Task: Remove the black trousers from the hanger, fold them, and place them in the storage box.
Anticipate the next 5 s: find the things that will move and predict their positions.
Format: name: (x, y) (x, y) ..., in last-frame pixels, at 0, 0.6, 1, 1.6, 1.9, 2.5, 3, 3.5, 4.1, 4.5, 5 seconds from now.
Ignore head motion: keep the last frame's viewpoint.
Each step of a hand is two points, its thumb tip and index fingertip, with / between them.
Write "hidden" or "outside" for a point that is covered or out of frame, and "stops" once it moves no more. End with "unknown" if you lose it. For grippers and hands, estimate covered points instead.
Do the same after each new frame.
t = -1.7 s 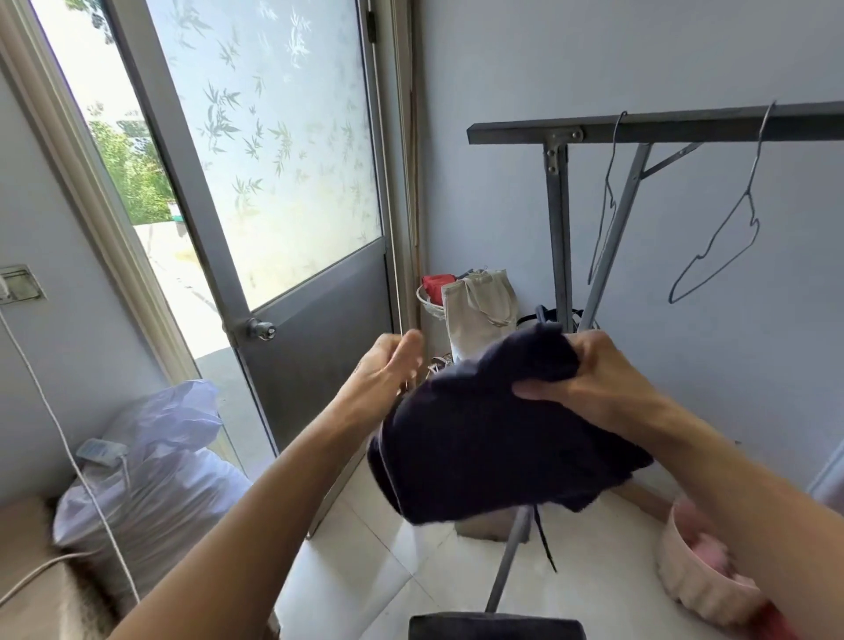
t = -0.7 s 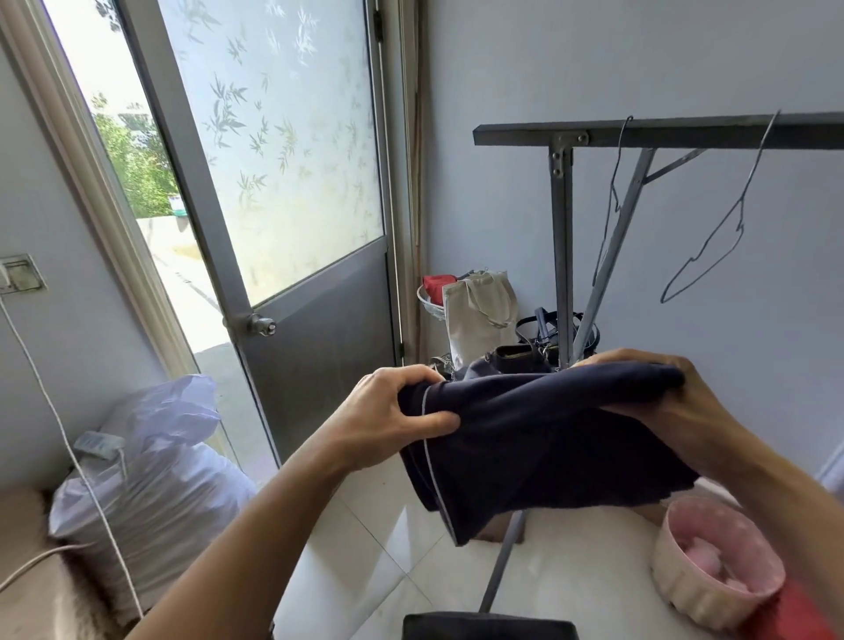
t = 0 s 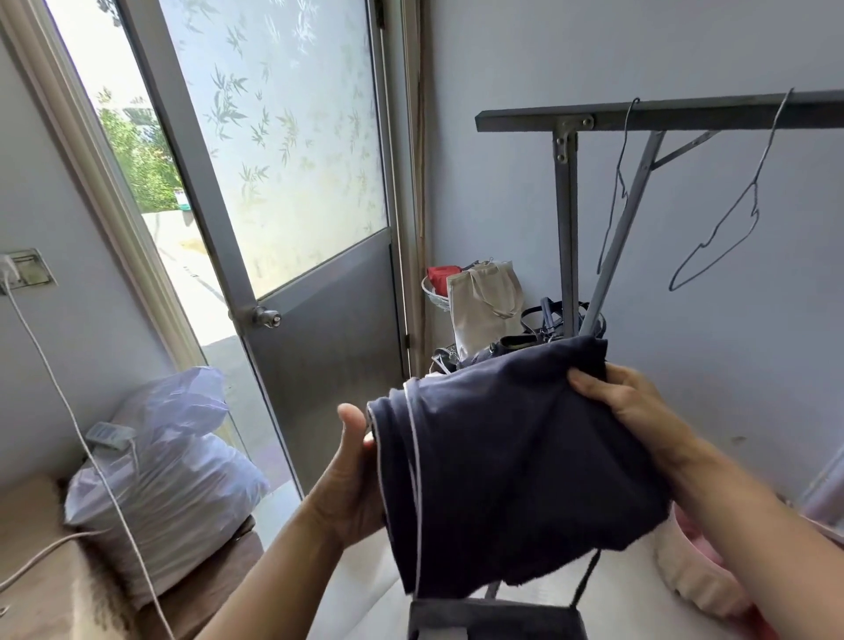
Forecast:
dark navy trousers with white piping: (514, 468) (519, 465) (497, 481) (448, 449) (438, 421) (447, 461) (471, 517) (490, 592) outside outside outside
left hand: (375, 391)/(462, 396) (434, 404)/(433, 396) (420, 429)/(444, 443) (403, 450)/(408, 453) (412, 443)/(413, 430) (398, 435)/(436, 457) (455, 511)/(446, 488) (469, 597)/(460, 545) outside outside outside/(420, 633)
right hand: (565, 372)/(554, 375) (568, 407)/(546, 429) (537, 447)/(525, 445) (533, 394)/(483, 418) (526, 410)/(469, 411) (474, 450)/(465, 438) (495, 490)/(478, 505) (504, 563)/(519, 542) outside outside outside

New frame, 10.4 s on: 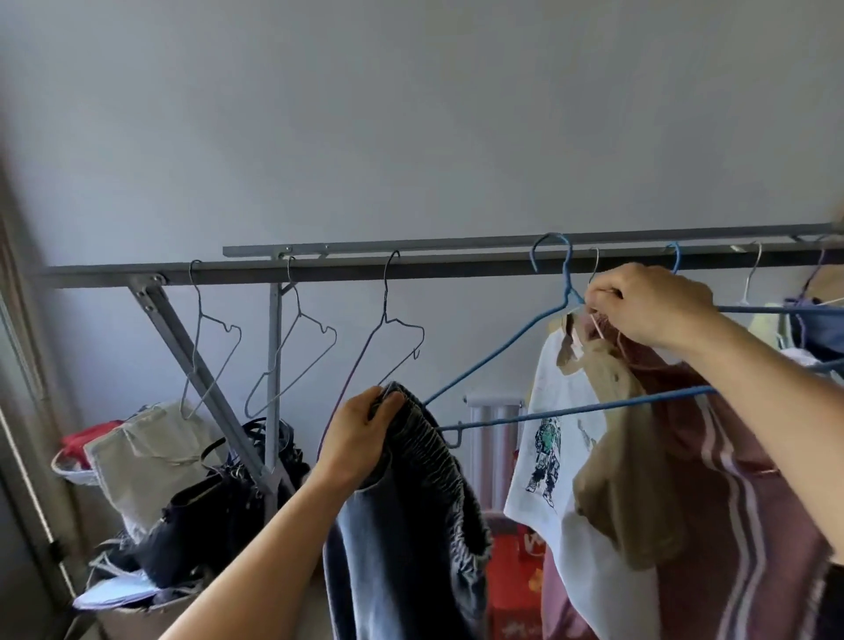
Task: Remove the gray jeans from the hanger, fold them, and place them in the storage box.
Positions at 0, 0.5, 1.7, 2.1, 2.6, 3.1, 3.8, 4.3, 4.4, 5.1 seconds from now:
gray jeans with cartoon figures: (406, 521) (349, 488) (269, 588) (275, 603) (301, 636) outside (258, 617) (236, 637) outside outside
blue wire hanger: (574, 350) (538, 324) (473, 408) stops
left hand: (400, 393)/(393, 419) (374, 372)/(364, 397) (216, 420)/(228, 431) (151, 477)/(166, 463) (247, 473)/(227, 498) (237, 414)/(266, 440) (165, 451)/(211, 467) (138, 548)/(167, 537) (125, 530)/(166, 530) (139, 577)/(165, 571)
right hand: (597, 291)/(590, 314) (551, 294)/(545, 285) (381, 522)/(389, 529) (384, 462)/(394, 452) (323, 457)/(344, 449) (239, 461)/(279, 414) (282, 416)/(270, 419) (294, 467)/(278, 457) (294, 449)/(269, 463) (282, 523)/(288, 514)

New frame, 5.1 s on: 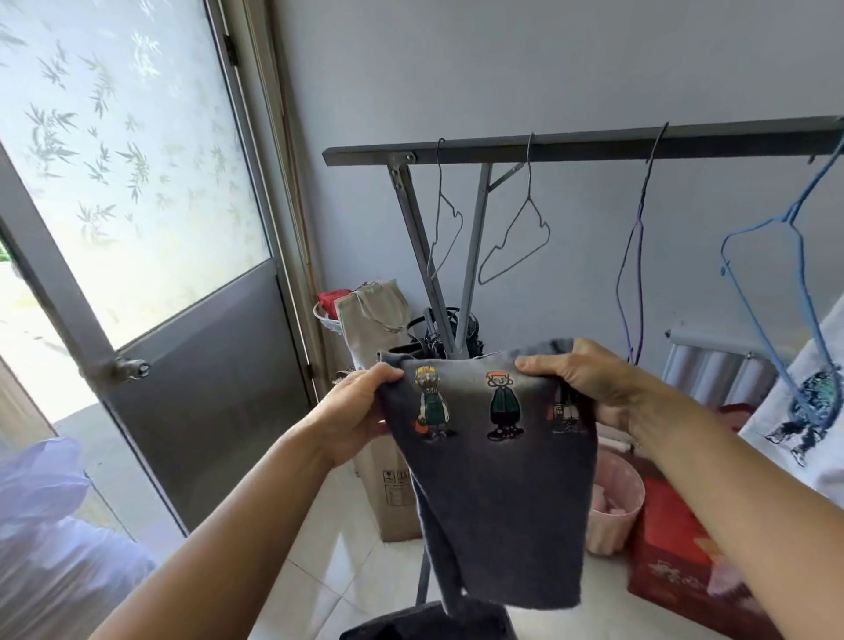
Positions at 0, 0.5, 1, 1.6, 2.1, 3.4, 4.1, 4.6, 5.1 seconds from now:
gray jeans with cartoon figures: (498, 475) (473, 456) (461, 428) (440, 498) (464, 446) (453, 464) (442, 455) (448, 445) (446, 435)
left hand: (405, 376)/(419, 379) (415, 337)/(369, 318) (404, 339)/(399, 326) (442, 354)/(428, 354) (399, 386)/(369, 358) (419, 426)/(409, 374) (424, 392)/(412, 402) (463, 387)/(472, 387) (426, 365)/(452, 369)
right hand: (511, 370)/(511, 368) (512, 344)/(533, 319) (527, 345)/(524, 335) (421, 417)/(440, 363) (499, 361)/(475, 361) (485, 427)/(500, 359) (480, 399)/(496, 369) (461, 408)/(448, 417) (450, 398)/(448, 393)

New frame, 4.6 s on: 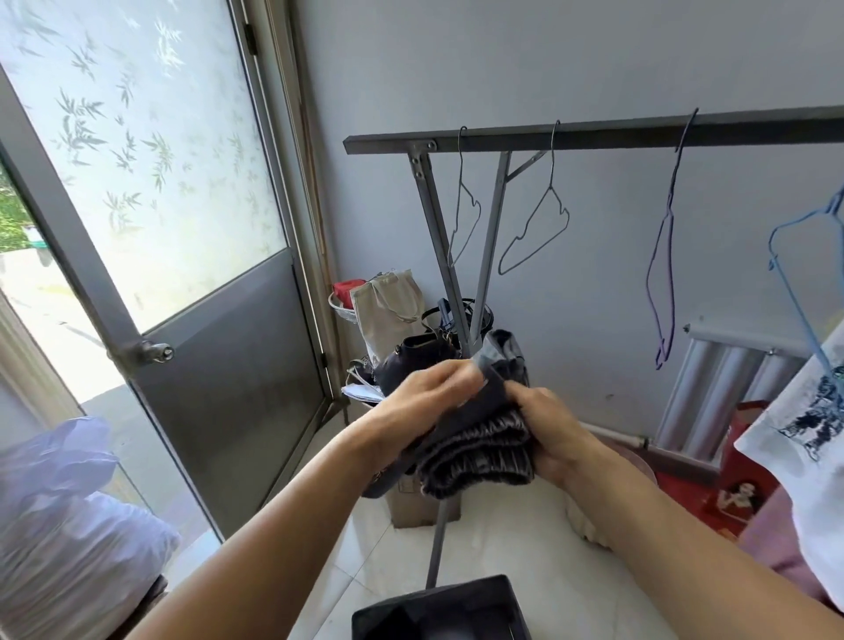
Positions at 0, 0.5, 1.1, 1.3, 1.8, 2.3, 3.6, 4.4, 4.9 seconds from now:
gray jeans with cartoon figures: (468, 429) (465, 419) (461, 442) (434, 452) (388, 451) (365, 435) outside outside outside
left hand: (485, 371)/(492, 373) (448, 350)/(472, 355) (436, 353)/(438, 351) (397, 373)/(399, 396) (324, 362)/(345, 398) (344, 430)/(327, 432) outside outside (445, 594)/(449, 588)
right hand: (480, 393)/(467, 403) (470, 383)/(469, 378) (479, 389)/(467, 392) (470, 388)/(449, 396) (402, 377)/(396, 408) (372, 416)/(381, 418) outside (478, 638)/(485, 631) (461, 593)/(456, 590)

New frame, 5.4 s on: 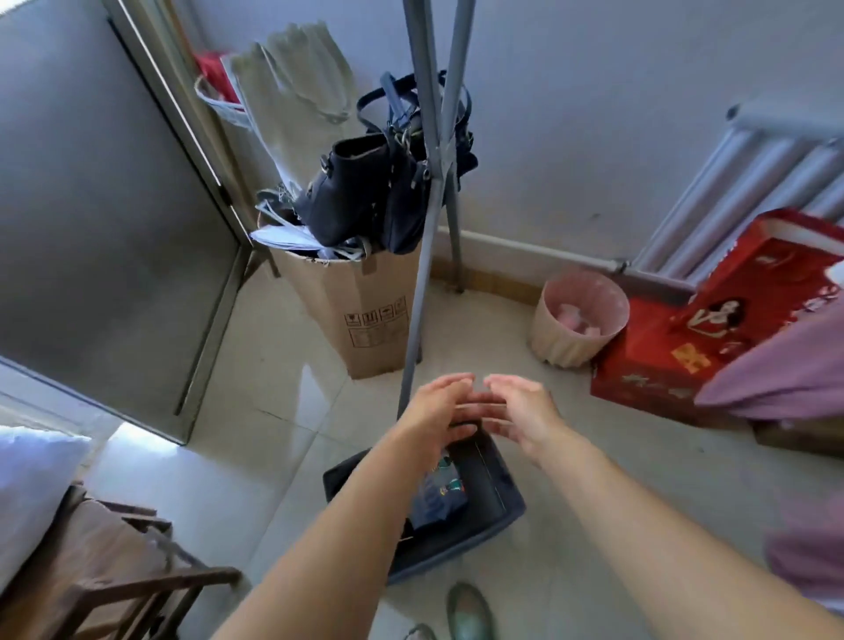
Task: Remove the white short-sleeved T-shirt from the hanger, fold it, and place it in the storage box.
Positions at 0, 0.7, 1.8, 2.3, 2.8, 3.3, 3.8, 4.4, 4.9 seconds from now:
left hand: (468, 383)/(479, 379) outside unknown
right hand: (492, 385)/(480, 380) outside unknown

